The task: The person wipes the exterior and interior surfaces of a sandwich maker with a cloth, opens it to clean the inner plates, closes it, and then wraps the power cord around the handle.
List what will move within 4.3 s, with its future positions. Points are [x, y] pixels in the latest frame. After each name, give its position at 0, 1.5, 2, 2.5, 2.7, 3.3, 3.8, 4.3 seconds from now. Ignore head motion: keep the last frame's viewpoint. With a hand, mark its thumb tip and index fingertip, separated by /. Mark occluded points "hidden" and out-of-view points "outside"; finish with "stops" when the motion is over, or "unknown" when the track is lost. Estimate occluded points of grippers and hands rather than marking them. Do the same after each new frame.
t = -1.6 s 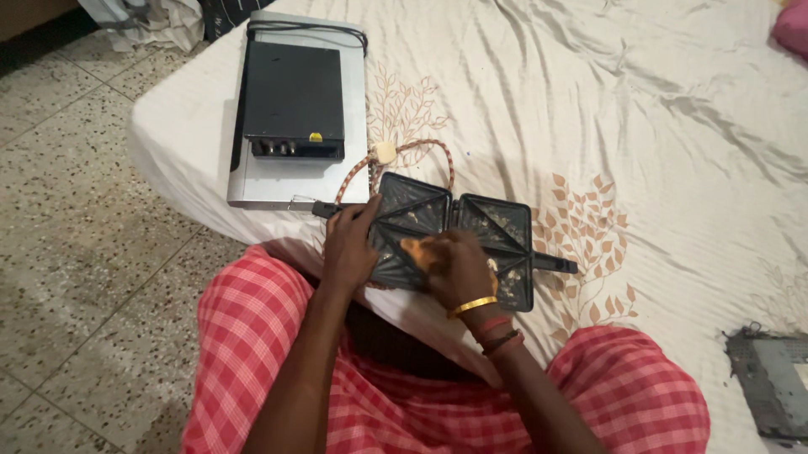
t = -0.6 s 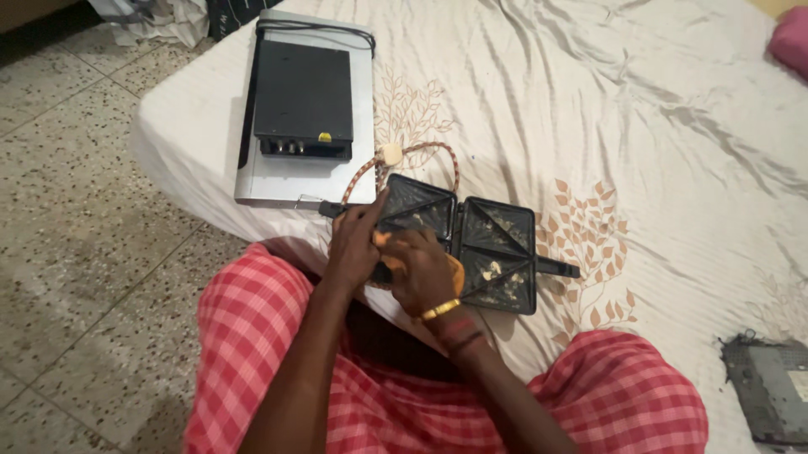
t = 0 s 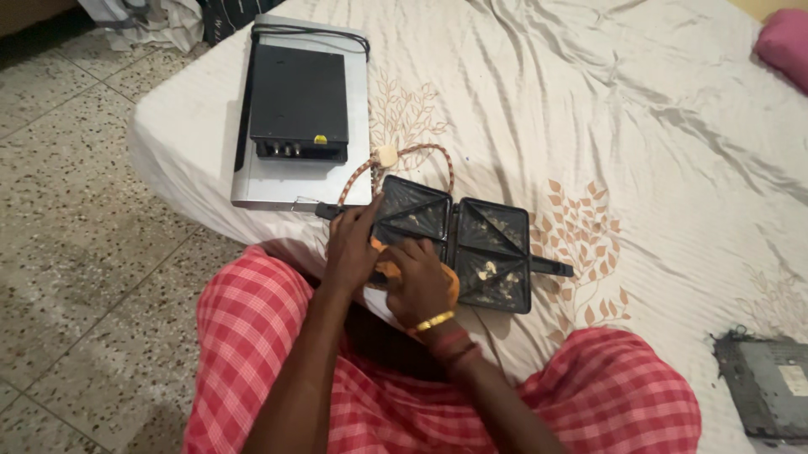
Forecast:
metal sandwich maker: [452, 245] [446, 251] [453, 243] [429, 233] [417, 246] [403, 240] [417, 223] [414, 246]
orange cloth: [407, 269] [585, 309] stops
left hand: [369, 246]/[379, 197] [320, 207]/[323, 212] [319, 196]/[314, 203] [319, 202]/[320, 206] [321, 209]/[326, 208] [328, 187]/[331, 211] [322, 191]/[330, 217] [321, 200]/[321, 195]
right hand: [392, 276]/[378, 259] [549, 288]/[550, 281] [595, 243]/[594, 232] [480, 196]/[486, 171] [386, 201]/[386, 181] [347, 217]/[335, 197] [365, 221]/[335, 182] [343, 201]/[337, 187]

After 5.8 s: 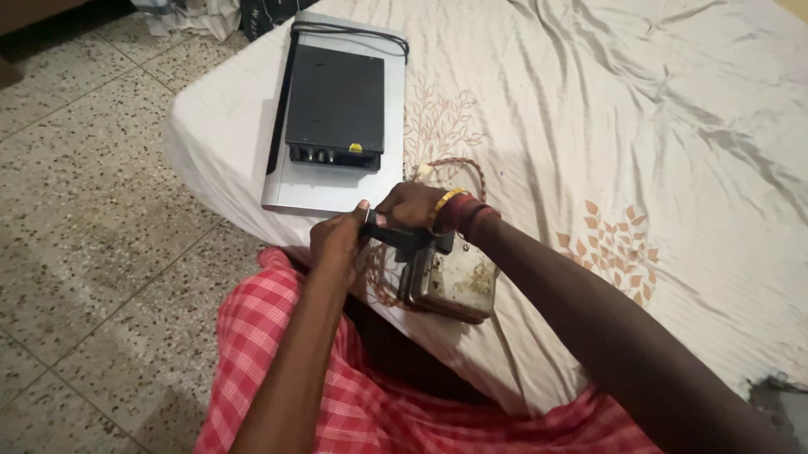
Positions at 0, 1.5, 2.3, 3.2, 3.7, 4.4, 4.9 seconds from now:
metal sandwich maker: [448, 271] [457, 259] [579, 264] [506, 329] [390, 290] [431, 281] [401, 276]
braided power cord with plug: [444, 163] [444, 163] [444, 163] [444, 163] [447, 243] [449, 345] [468, 419]
left hand: [365, 201]/[373, 214] [388, 209]/[398, 227] [449, 226]/[473, 241] [427, 331]/[440, 313] [316, 324]/[355, 310] [398, 334]/[397, 288] [388, 336]/[377, 287]
right hand: [384, 222]/[379, 221] [515, 320]/[510, 300] [616, 316]/[623, 280] [616, 341]/[611, 283] [553, 338]/[505, 330] [431, 447]/[438, 422] outside

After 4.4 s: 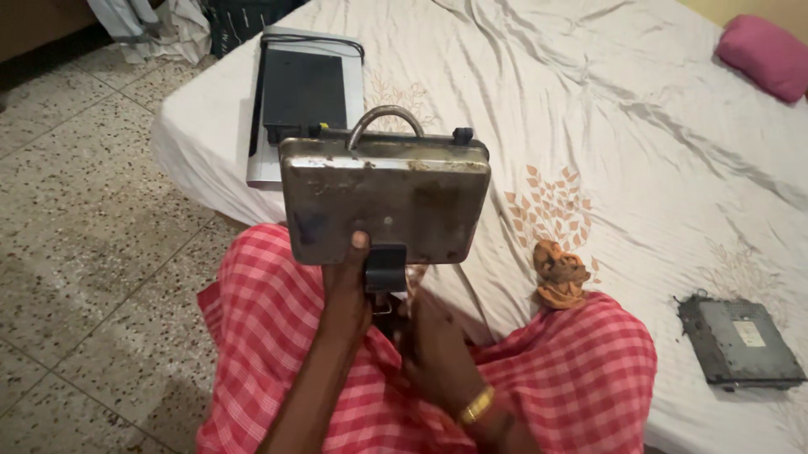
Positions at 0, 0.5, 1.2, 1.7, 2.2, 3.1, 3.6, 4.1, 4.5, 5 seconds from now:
metal sandwich maker: [384, 202] [360, 197] [411, 218] [412, 236] [381, 226] [338, 170] [395, 166] [414, 179] [422, 189] [361, 167]
braided power cord with plug: [414, 284] [427, 326] [467, 242] [440, 216] [389, 206] [374, 184] [435, 195] [458, 189] [459, 192] [386, 166]
left hand: [360, 236]/[360, 215] [352, 235]/[344, 214] [388, 257]/[388, 235] [346, 260]/[372, 245] [324, 243]/[364, 237] [314, 210]/[339, 196] [365, 199]/[370, 183] [386, 198]/[375, 175] [372, 205]/[389, 208] [318, 194]/[344, 204]
right hand: [397, 334]/[400, 315] [424, 384]/[421, 363] [508, 186]/[506, 186] [484, 162]/[473, 169] [482, 152]/[481, 172] [410, 283]/[403, 268] [485, 235]/[480, 230] [499, 87]/[499, 73] [444, 99]/[441, 104] [416, 215]/[408, 195]

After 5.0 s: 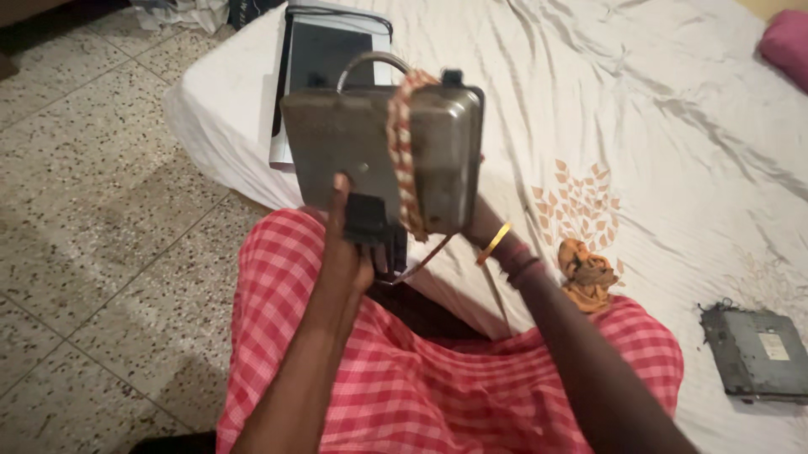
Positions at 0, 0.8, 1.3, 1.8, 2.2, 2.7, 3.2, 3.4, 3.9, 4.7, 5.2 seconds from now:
metal sandwich maker: [383, 159] [376, 149] [398, 157] [433, 174] [430, 189] [353, 138] [350, 139] [358, 143] [367, 143] stops
braided power cord with plug: [405, 158] [428, 170] [453, 174] [479, 185] [443, 182] [330, 148] [367, 133] [371, 138] [374, 139] [385, 142] [380, 143]
left hand: [336, 186]/[363, 197] [350, 184]/[349, 171] [372, 183]/[368, 161] [389, 194]/[388, 170] [372, 200]/[395, 215] [307, 183]/[333, 167] [316, 180]/[354, 180] [322, 178]/[362, 185] [331, 180]/[359, 181] [336, 183]/[369, 183] [333, 182]/[375, 190]
right hand: [435, 211]/[427, 189] [467, 321]/[460, 320] [563, 104]/[549, 105] [527, 89]/[525, 77] [493, 141]/[478, 137] [431, 245]/[434, 240] [419, 221]/[419, 225] [409, 233]/[408, 227] [438, 224]/[437, 220] [425, 228]/[428, 219] [403, 251]/[419, 227]

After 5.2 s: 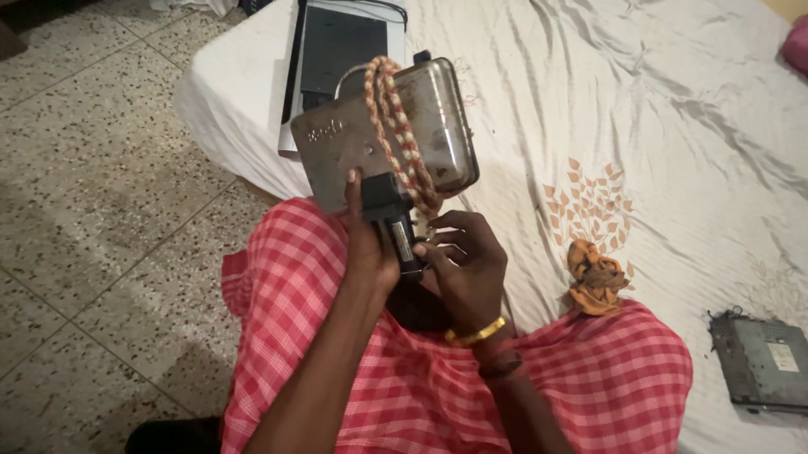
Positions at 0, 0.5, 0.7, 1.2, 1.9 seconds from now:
metal sandwich maker: [385, 141] [398, 149] [390, 143] [387, 139] [385, 47]
braided power cord with plug: [399, 136] [425, 144] [407, 141] [403, 137] [429, 46]
left hand: [349, 175]/[391, 184] [364, 177]/[410, 198] [350, 178]/[391, 190] [351, 172]/[384, 176] [377, 67]/[355, 77]
right hand: [418, 248]/[435, 224] [418, 251]/[430, 215] [412, 245]/[420, 202] [404, 239]/[407, 213] [393, 120]/[387, 165]

